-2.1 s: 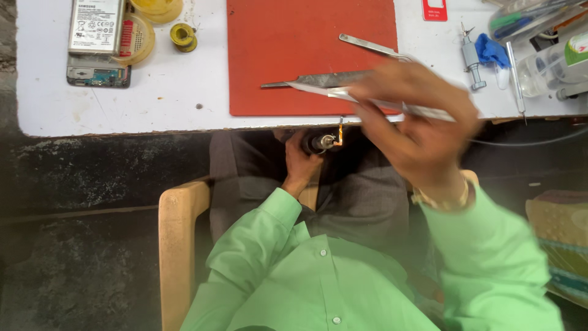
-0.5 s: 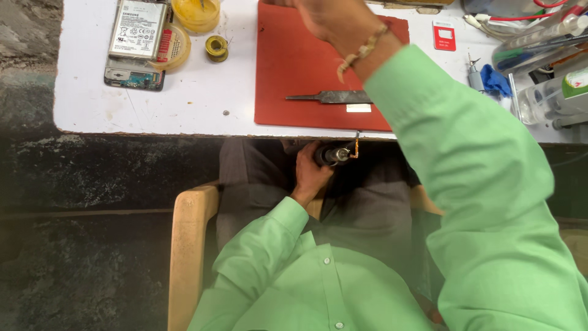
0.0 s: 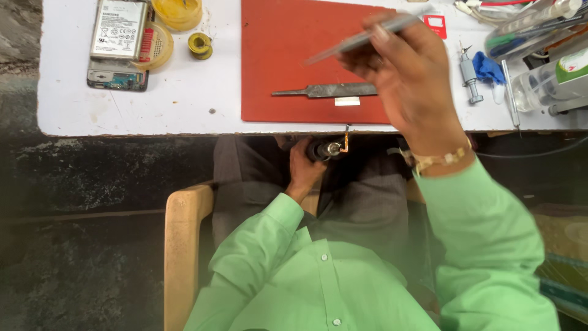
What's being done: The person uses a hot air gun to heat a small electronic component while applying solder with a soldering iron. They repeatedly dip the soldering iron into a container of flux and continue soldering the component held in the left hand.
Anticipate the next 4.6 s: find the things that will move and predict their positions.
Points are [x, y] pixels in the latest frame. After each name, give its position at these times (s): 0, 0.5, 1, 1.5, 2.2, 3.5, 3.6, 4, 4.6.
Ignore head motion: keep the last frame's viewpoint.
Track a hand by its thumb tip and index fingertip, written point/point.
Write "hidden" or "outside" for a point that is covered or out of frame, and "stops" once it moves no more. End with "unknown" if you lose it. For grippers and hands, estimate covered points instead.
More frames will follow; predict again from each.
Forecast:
straight metal tweezers: [367, 37] [400, 170] [394, 171] [393, 171] [393, 170] [392, 172] [392, 172] [401, 171] [409, 170]
right hand: [385, 34]/[374, 27] [392, 171]/[402, 164] [386, 172]/[393, 165] [383, 171]/[392, 166] [384, 171]/[391, 166] [383, 171]/[390, 168] [382, 172]/[389, 169] [393, 172]/[401, 166] [400, 170]/[411, 163]

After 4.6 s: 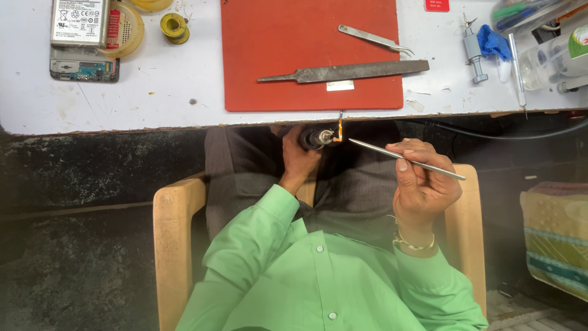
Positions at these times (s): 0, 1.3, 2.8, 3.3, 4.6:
straight metal tweezers: [407, 159] [408, 159] [396, 161] stops
right hand: [398, 159]/[409, 152] [398, 159]/[409, 154] [388, 162]/[397, 156] stops

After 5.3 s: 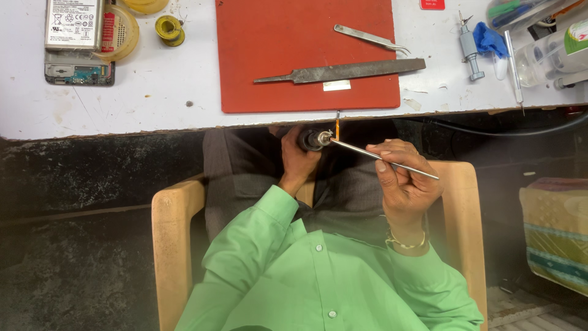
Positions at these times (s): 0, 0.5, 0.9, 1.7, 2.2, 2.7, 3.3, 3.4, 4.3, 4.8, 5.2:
straight metal tweezers: [385, 159] [386, 159] [386, 159] [385, 159] [386, 159] [386, 159] [386, 159] [387, 159] [398, 160] stops
right hand: [376, 162]/[384, 154] [377, 161]/[385, 155] [378, 162]/[385, 156] [377, 161]/[385, 155] [378, 161]/[385, 155] [377, 161]/[385, 155] [378, 161]/[386, 155] [378, 162]/[387, 155] [389, 160]/[398, 155] stops

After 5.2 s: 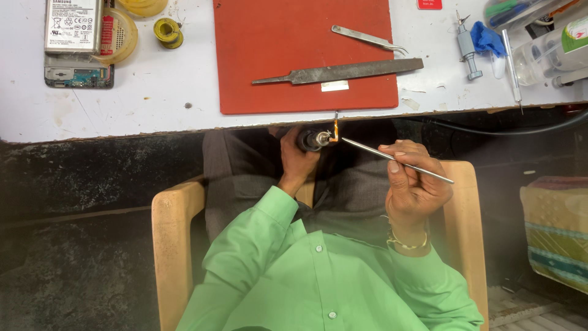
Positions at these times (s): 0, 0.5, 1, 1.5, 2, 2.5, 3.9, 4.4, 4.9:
straight metal tweezers: [398, 160] outside outside outside [573, 145] [434, 149] outside outside hidden
black hot air gun: [313, 139] [306, 137] [306, 136] [312, 138] [313, 138] [314, 138] [299, 132] [299, 131] [292, 137]
left hand: [320, 139]/[311, 131] [318, 140]/[309, 129] [315, 138]/[304, 125] [320, 139]/[311, 128] [321, 139]/[311, 132] [321, 139]/[311, 129] [308, 128]/[304, 124] [309, 129]/[302, 121] [303, 133]/[297, 129]
right hand: [389, 159]/[399, 153] outside outside outside outside/[577, 152] [445, 146]/[434, 136] outside [228, 18]/[221, 16] outside

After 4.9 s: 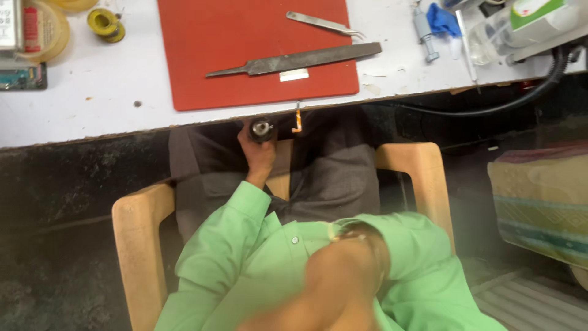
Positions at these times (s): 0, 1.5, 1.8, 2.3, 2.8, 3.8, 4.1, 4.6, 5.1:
straight metal tweezers: hidden [348, 155] [350, 154] [355, 154] [350, 154] [427, 158] [423, 160] [420, 160] [411, 159]
black hot air gun: [262, 131] [281, 132] stops
left hand: [273, 126]/[267, 122] [290, 131]/[279, 123] [291, 132]/[278, 121] [289, 132]/[279, 122] [292, 129]/[282, 123] [290, 130]/[280, 120] [290, 131]/[281, 123] stops
right hand: outside [340, 155]/[350, 150] [344, 154]/[353, 149] [349, 155]/[360, 150] [345, 156]/[356, 151] [427, 157]/[445, 153] [423, 156]/[442, 152] [421, 156]/[438, 153] [411, 156]/[427, 153]

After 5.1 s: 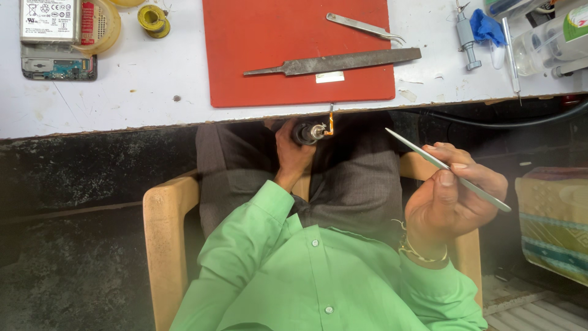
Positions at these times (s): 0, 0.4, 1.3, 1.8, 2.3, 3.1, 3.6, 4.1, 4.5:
straight metal tweezers: [447, 169] [444, 169] [425, 165] [383, 160] [379, 160] [375, 164] [386, 165] [380, 161] [378, 160]
right hand: [448, 167]/[467, 164] [443, 168]/[462, 163] [420, 164]/[435, 163] [377, 164]/[389, 159] [370, 163]/[380, 159] [367, 164]/[373, 163] [377, 165]/[385, 163] [372, 163]/[380, 160] [370, 163]/[378, 160]

